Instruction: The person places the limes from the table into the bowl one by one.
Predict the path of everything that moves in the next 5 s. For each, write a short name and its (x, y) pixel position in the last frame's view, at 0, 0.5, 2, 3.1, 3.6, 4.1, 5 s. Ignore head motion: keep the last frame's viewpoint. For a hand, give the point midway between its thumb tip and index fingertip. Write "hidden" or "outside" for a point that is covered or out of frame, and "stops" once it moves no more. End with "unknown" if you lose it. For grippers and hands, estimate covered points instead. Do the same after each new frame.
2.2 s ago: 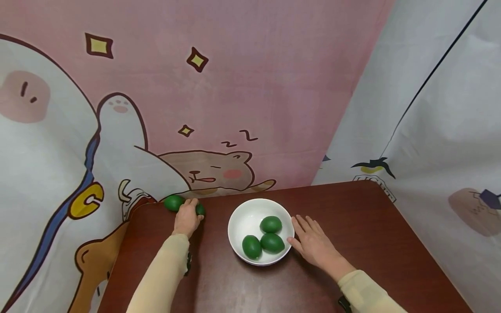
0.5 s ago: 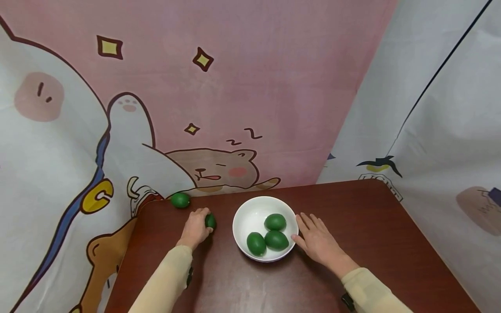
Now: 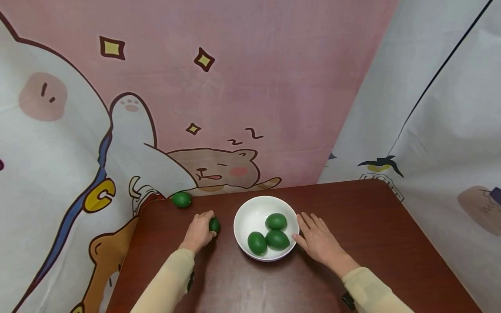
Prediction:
green lime: (214, 225) (216, 228) (219, 225) (226, 214) (233, 213) (239, 215) (247, 220)
left hand: (220, 227) (221, 231) (226, 225) (236, 213) (242, 212) (248, 215) (255, 220)

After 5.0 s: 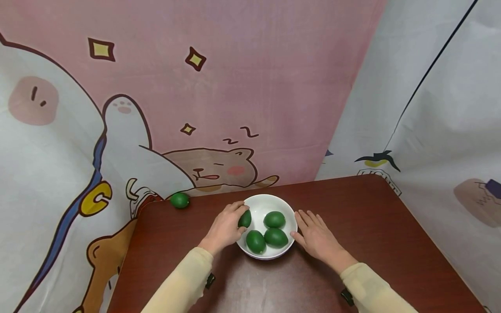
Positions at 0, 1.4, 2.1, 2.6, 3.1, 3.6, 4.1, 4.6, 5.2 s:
green lime: (244, 219) (249, 224) (251, 225) (253, 225) stops
left hand: (253, 219) (255, 224) (257, 224) (258, 224) (258, 225) (258, 224) (257, 223) (252, 219) (242, 213)

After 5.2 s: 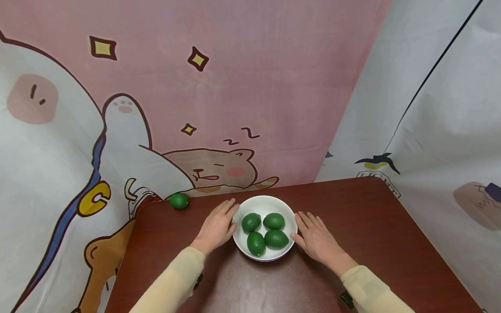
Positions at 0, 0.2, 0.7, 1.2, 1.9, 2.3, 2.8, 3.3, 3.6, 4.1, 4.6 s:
left hand: (242, 214) (239, 212) (231, 210) (222, 207) (210, 205) (204, 204) (195, 202) (190, 201) (187, 201) stops

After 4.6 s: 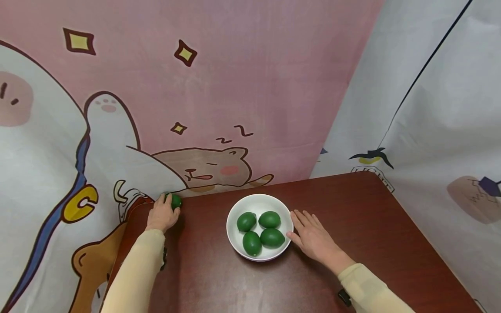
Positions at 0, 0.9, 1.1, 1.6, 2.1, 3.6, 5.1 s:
green lime: (174, 201) (176, 201) (176, 201) (179, 205) (181, 210) (186, 221) (199, 229)
left hand: (178, 201) (180, 201) (181, 202) (186, 205) (188, 209) (195, 219) (209, 226)

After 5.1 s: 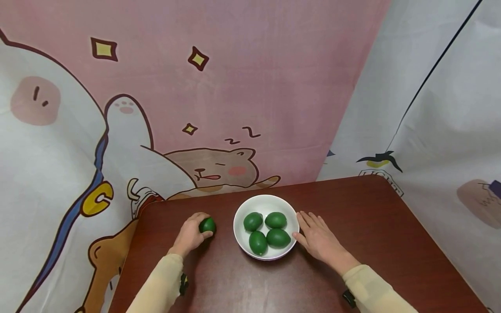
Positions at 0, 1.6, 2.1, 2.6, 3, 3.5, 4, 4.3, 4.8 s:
green lime: (207, 226) (213, 219) (218, 215) (223, 213) (228, 211) (234, 212) (241, 212) (245, 214) (251, 216)
left hand: (216, 225) (222, 218) (227, 214) (232, 212) (238, 211) (244, 212) (251, 213) (255, 215) (262, 217)

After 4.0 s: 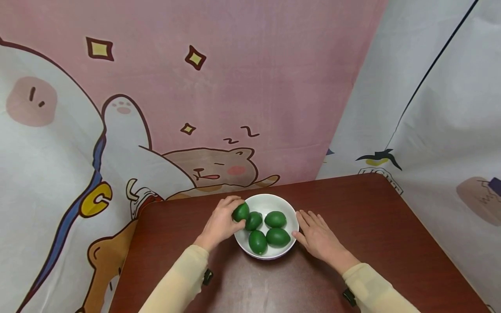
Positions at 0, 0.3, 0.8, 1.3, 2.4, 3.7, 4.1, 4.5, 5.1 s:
green lime: (240, 211) (244, 213) (251, 216) (255, 218) (266, 222) stops
left hand: (250, 212) (255, 214) (261, 217) (266, 220) (275, 223) (267, 221) (263, 220) (256, 219) unknown

